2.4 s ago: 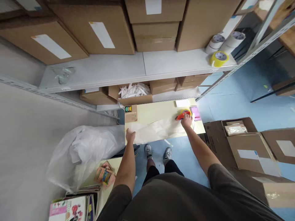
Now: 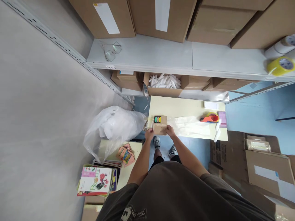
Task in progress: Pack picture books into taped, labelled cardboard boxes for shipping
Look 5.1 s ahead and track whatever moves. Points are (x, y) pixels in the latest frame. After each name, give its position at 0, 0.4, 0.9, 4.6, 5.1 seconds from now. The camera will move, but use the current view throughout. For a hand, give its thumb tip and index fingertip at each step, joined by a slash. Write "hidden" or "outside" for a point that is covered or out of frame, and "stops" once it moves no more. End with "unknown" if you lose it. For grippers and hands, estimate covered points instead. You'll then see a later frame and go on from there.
small brown book pack with colourful logo: (160, 125) (160, 124) (159, 124) (165, 121) (164, 122)
white foam wrapping sheet: (184, 126) (184, 125) (182, 126) (175, 121) (176, 123)
left hand: (154, 131)/(154, 130) (154, 131)/(152, 128) (154, 130)/(153, 129) (159, 124)/(157, 122) (158, 125)/(156, 123)
right hand: (165, 129)/(164, 128) (164, 129)/(165, 129) (162, 130)/(161, 128) (211, 121)/(208, 116) (172, 125)/(170, 121)

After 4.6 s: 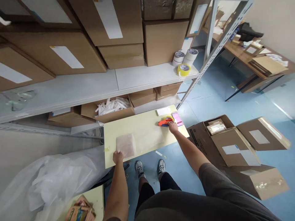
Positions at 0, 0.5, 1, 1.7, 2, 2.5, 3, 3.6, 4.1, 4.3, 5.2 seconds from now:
small brown book pack with colourful logo: (126, 145) (124, 148) (125, 146) (130, 142) (131, 142) (136, 140) (139, 141) (144, 140) (145, 141) (138, 140) (111, 134)
white foam wrapping sheet: (136, 141) (139, 143) (137, 142) (142, 141) (143, 141) (144, 139) (145, 139) (147, 139) (145, 140) (138, 140) (111, 134)
left hand: (120, 152)/(119, 150) (120, 154)/(119, 152) (122, 156)/(121, 154) (132, 150)/(129, 148) (133, 149)/(129, 147) (145, 147)/(138, 143) (135, 149)/(136, 147) (144, 143)/(142, 141) (141, 150)/(141, 143) (135, 150)/(134, 144) (109, 141)/(108, 137)
right hand: (169, 126)/(166, 122) (132, 148)/(131, 144) (130, 147)/(131, 145) (130, 145)/(131, 146) (130, 143)/(130, 145) (141, 140)/(142, 140) (144, 143)/(144, 140) (146, 139)/(146, 141) (151, 142)/(151, 140) (143, 141)/(144, 140) (115, 135)/(118, 131)

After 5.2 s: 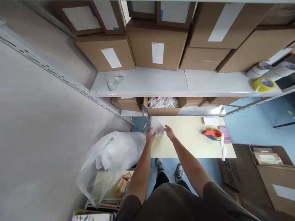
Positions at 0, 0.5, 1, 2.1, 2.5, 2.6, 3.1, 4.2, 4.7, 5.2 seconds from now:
left hand: (155, 132)/(155, 128) (176, 127)/(174, 121) (180, 143)/(174, 136) outside outside outside outside outside outside outside
right hand: (163, 128)/(163, 125) (191, 130)/(190, 124) (200, 136)/(195, 128) unknown

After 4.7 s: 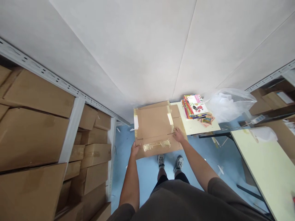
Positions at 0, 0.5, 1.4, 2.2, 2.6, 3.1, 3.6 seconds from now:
folding cardboard box with old tape and labels: (156, 129) (153, 130) (284, 153) outside outside outside outside
left hand: (143, 144)/(140, 142) (137, 147)/(136, 142) (221, 140)/(213, 131) outside outside outside outside

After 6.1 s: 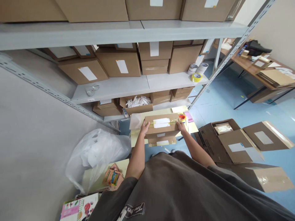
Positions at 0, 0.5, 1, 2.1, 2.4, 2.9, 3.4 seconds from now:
orange and blue tape dispenser: (182, 117) (181, 115) hidden (173, 112) (166, 119) (169, 121) (170, 121)
folding cardboard box with old tape and labels: (162, 127) (161, 123) (162, 123) (165, 124) (166, 126) (169, 125) (169, 125)
left hand: (150, 121)/(145, 118) (151, 119)/(147, 118) (149, 121)/(145, 122) (153, 121)/(148, 121) (155, 121)/(150, 121) (157, 117)/(156, 115) (166, 115)/(164, 117)
right hand: (176, 120)/(175, 120) (180, 113)/(180, 111) unknown

